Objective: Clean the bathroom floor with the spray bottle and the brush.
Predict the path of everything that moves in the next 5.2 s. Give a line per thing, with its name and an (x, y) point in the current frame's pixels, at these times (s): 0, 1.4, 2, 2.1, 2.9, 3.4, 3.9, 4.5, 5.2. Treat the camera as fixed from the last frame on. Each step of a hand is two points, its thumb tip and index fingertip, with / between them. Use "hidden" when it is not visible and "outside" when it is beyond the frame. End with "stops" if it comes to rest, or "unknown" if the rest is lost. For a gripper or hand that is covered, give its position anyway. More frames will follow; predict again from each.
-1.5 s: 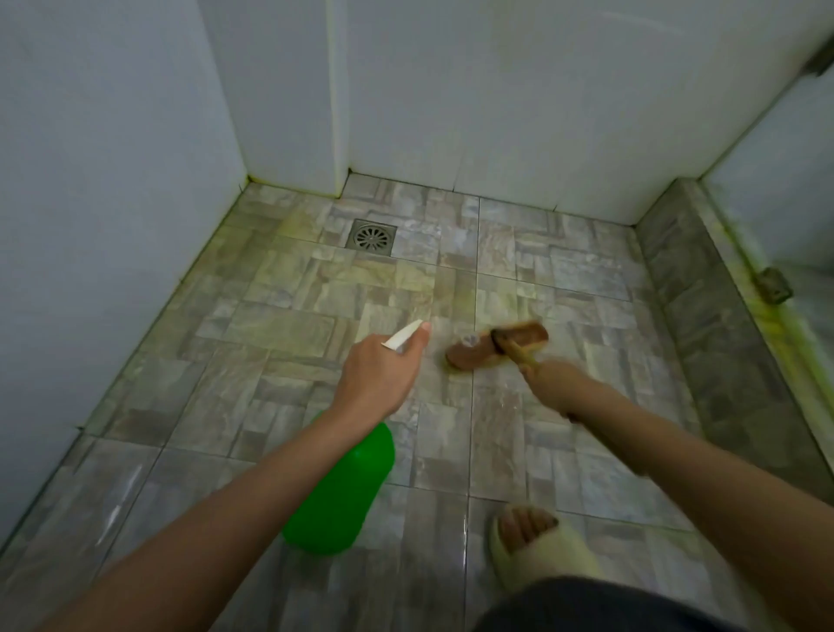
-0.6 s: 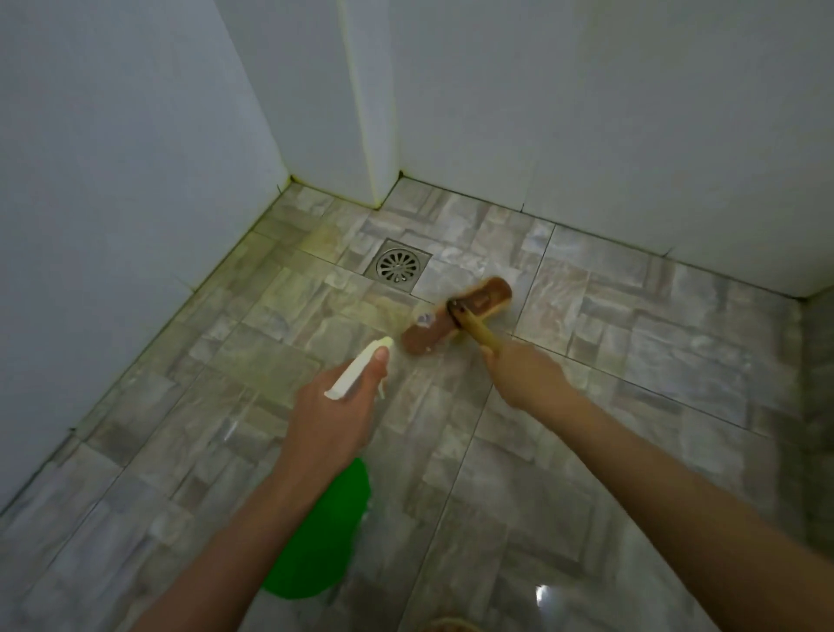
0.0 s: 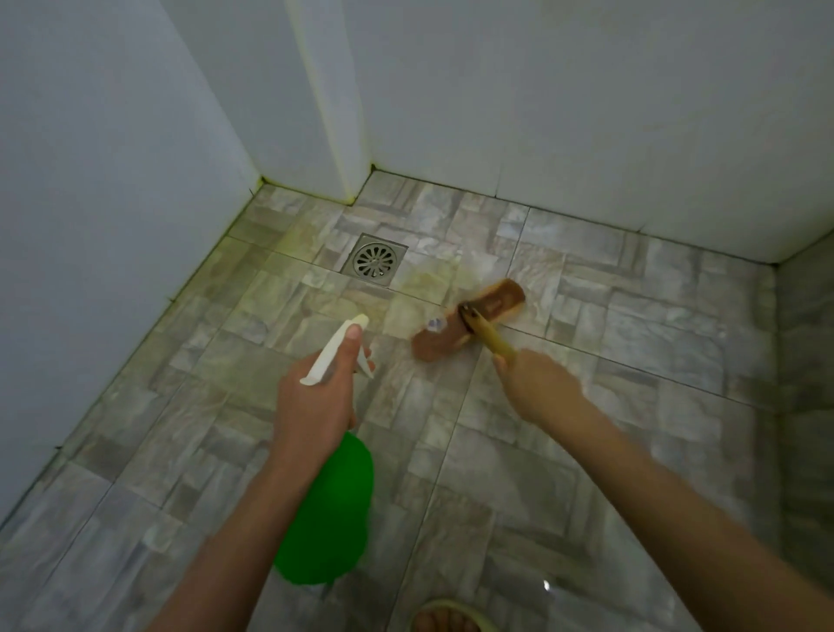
green spray bottle with white trigger: (328, 485) (481, 440) (479, 418) (476, 417) (413, 409) (329, 399) (257, 385) (190, 387) (154, 384)
brown scrub brush with wooden handle: (472, 321) (721, 385) (716, 276) (727, 252) (608, 236) (547, 214) (483, 217) (406, 240) (382, 208)
left hand: (352, 318)/(375, 347) (558, 305)/(552, 349) (558, 281)/(552, 326) (550, 277)/(548, 322) (451, 265)/(473, 298) (389, 253)/(409, 289) (314, 238)/(347, 282) (218, 251)/(257, 277) (173, 257)/(216, 275)
right hand: (498, 350)/(512, 369) (726, 429)/(717, 458) (729, 313)/(727, 305) (738, 284)/(733, 287) (614, 267)/(611, 252) (553, 257)/(545, 273) (483, 238)/(484, 265) (411, 266)/(413, 286) (391, 235)/(396, 258)

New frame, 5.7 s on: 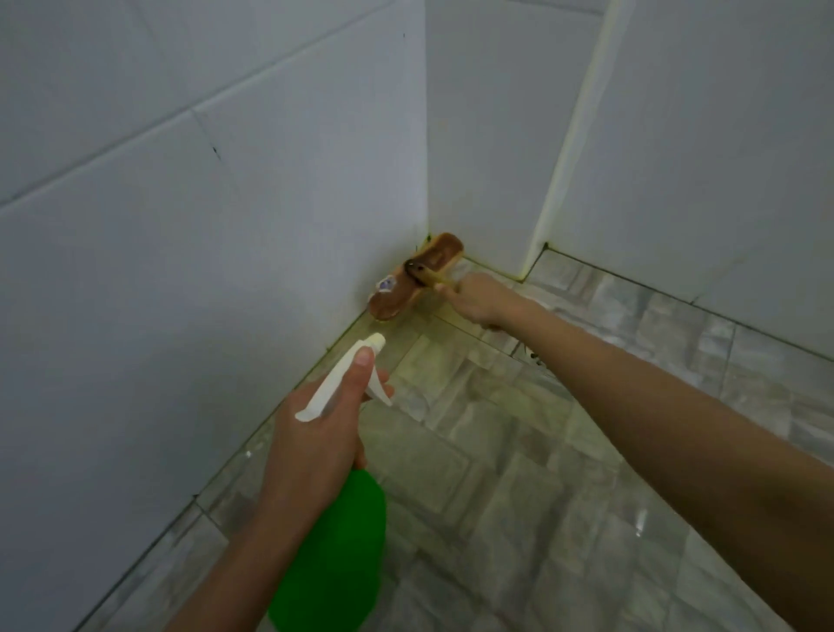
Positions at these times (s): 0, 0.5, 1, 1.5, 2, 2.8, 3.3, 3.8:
green spray bottle with white trigger: (334, 524) (293, 540) (307, 555) (311, 549) (301, 539) (315, 546) (284, 560) (251, 610)
brown scrub brush with wooden handle: (417, 275) (395, 285) (415, 283) (430, 281) (464, 298) (443, 297) (429, 322) (349, 346)
left hand: (354, 349)/(396, 382) (313, 367)/(361, 394) (333, 373)/(375, 398) (332, 371)/(373, 396) (325, 362)/(367, 384) (335, 370)/(374, 384) (295, 371)/(336, 386) (264, 413)/(314, 426)
right hand: (437, 282)/(460, 315) (419, 284)/(434, 293) (437, 283)/(460, 301) (454, 276)/(478, 289) (482, 294)/(512, 313) (467, 299)/(485, 322) (450, 324)/(484, 347) (384, 355)/(418, 372)

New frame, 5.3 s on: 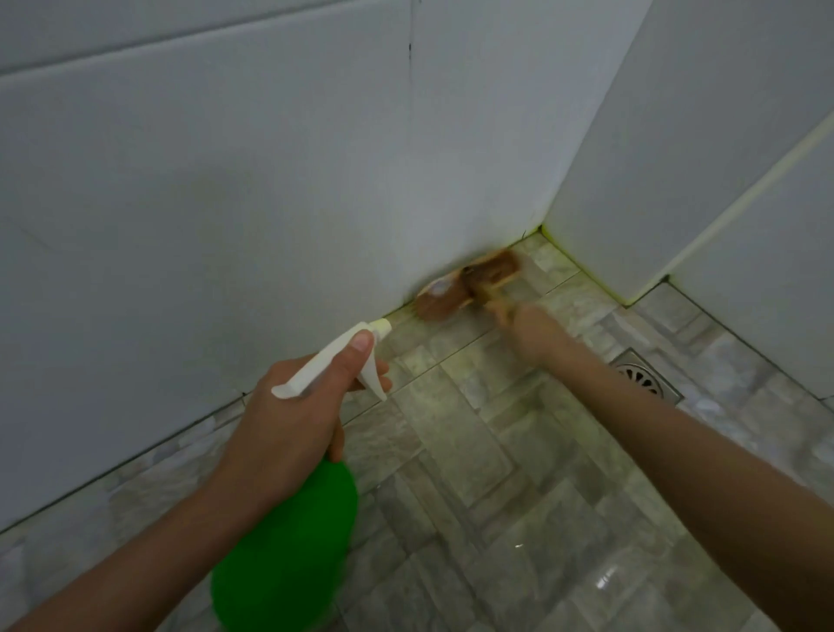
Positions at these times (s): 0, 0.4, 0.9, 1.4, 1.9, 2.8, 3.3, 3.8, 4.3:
green spray bottle with white trigger: (294, 521) (296, 543) (331, 488) (296, 496) (304, 504) (307, 544) (315, 605) outside outside
brown scrub brush with wooden handle: (472, 285) (526, 256) (577, 260) (596, 284) (524, 284) (576, 319) (614, 360) (570, 357) (509, 363)
left hand: (363, 320)/(393, 353) (353, 353)/(394, 378) (378, 335)/(417, 368) (331, 340)/(383, 373) (360, 335)/(400, 373) (358, 353)/(402, 385) (360, 386)/(408, 418) (347, 416)/(388, 459) (221, 507)/(289, 525)
right hand: (488, 304)/(502, 334) (536, 270)/(546, 307) (555, 258)/(531, 270) (580, 285)/(550, 297) (535, 295)/(533, 328) (597, 315)/(632, 341) (641, 363)/(685, 397) (591, 349)/(615, 373) (536, 359)/(521, 349)

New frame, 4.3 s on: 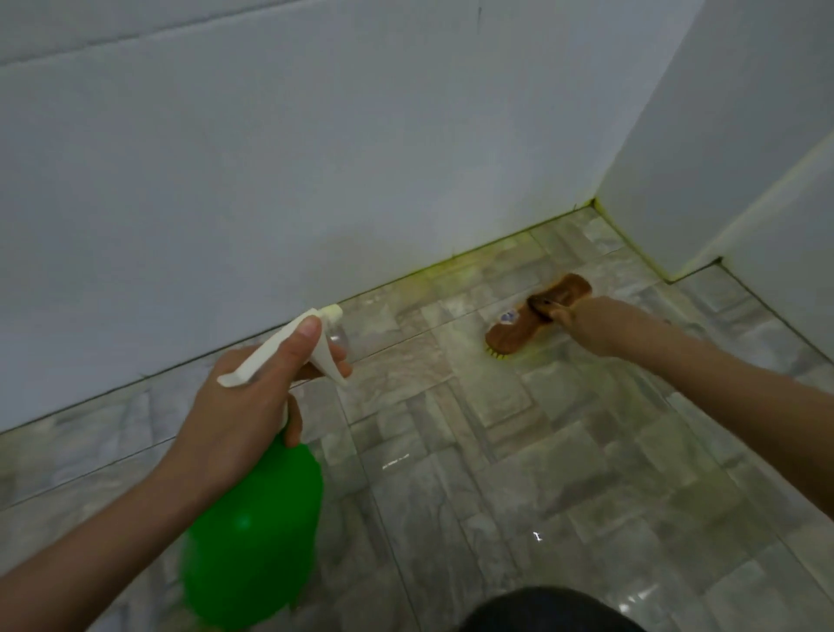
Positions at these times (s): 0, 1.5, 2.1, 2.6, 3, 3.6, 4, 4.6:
green spray bottle with white trigger: (261, 508) outside outside outside outside outside outside outside
brown scrub brush with wooden handle: (540, 313) (277, 332) (282, 335) (188, 384) (218, 370) (171, 394) (150, 433) (104, 433)
left hand: (308, 319)/(346, 358) outside/(71, 404) outside outside outside outside outside outside
right hand: (565, 309)/(554, 303) (279, 352)/(307, 360) (284, 355)/(306, 371) (193, 399)/(232, 412) (227, 379)/(259, 381) (156, 408)/(196, 421) (140, 449)/(180, 458) (96, 455)/(140, 466)

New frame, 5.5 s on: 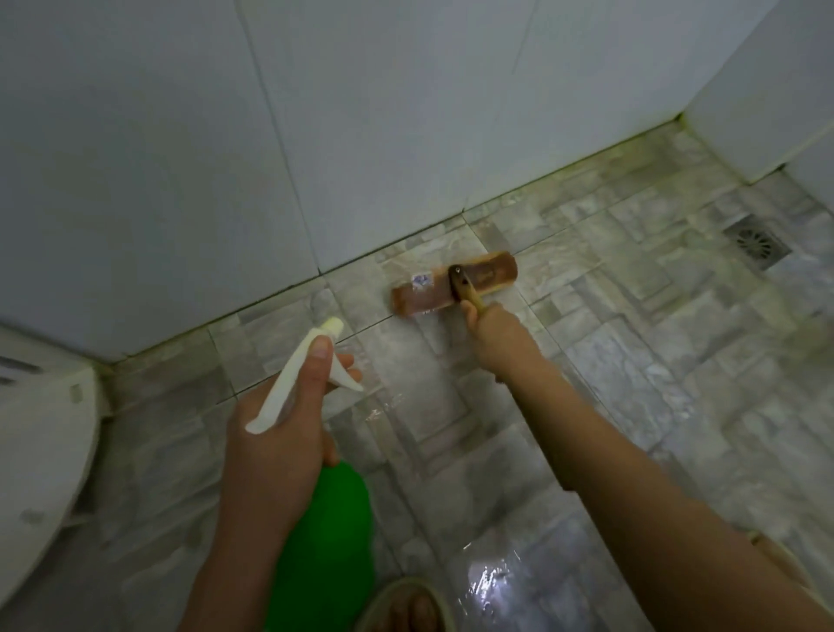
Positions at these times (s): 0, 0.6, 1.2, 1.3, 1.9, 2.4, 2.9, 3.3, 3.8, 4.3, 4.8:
green spray bottle with white trigger: (321, 524) (372, 491) (435, 477) (436, 474) (487, 459) (510, 462) (579, 464) (640, 482) (669, 482) (734, 483) (778, 487)
brown scrub brush with wooden handle: (459, 284) (518, 378) (557, 273) (571, 303) (634, 389) (679, 337) (703, 373) (722, 350) (746, 362) (788, 391) (797, 380)
left hand: (318, 339)/(361, 348) (376, 323)/(417, 339) (451, 316)/(483, 337) (453, 316)/(484, 337) (523, 310)/(547, 336) (589, 320)/(587, 357) (673, 313)/(655, 352) (709, 312)/(694, 352) (723, 308)/(698, 352) (798, 318)/(764, 356) (808, 305)/(773, 343)
right hand: (465, 298)/(474, 331) (525, 416)/(523, 450) (565, 296)/(555, 310) (576, 337)/(569, 359) (638, 426)/(634, 419) (746, 377)/(746, 391) (734, 420)/(742, 463) (751, 389)/(744, 429) (770, 404)/(758, 438) (814, 441)/(802, 481) (818, 422)/(799, 454)

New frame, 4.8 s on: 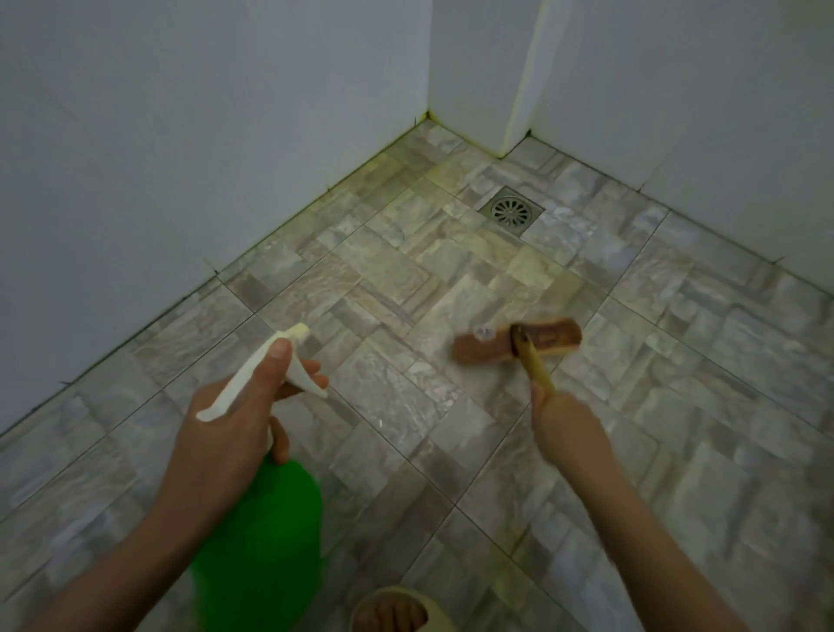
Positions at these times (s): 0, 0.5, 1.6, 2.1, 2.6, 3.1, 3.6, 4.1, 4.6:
green spray bottle with white trigger: (263, 521) (235, 474) (278, 392) (300, 397) (298, 401) (245, 404) (208, 395) (182, 394) (187, 361)
brown scrub brush with wooden handle: (520, 343) (499, 285) (514, 299) (561, 352) (494, 267) (448, 307) (392, 266) (446, 213) (330, 209)
left hand: (273, 339)/(322, 363) (277, 309)/(314, 325) (308, 259)/(346, 282) (325, 263)/(364, 287) (322, 277)/(359, 293) (261, 274)/(300, 288) (223, 252)/(258, 268) (190, 258)/(235, 274) (195, 240)/(239, 257)
right hand: (534, 379)/(543, 409) (513, 316)/(524, 349) (541, 334)/(552, 363) (580, 392)/(589, 433) (511, 294)/(524, 328) (463, 338)/(468, 369) (408, 291)/(422, 320) (458, 227)/(461, 212) (359, 223)/(383, 248)

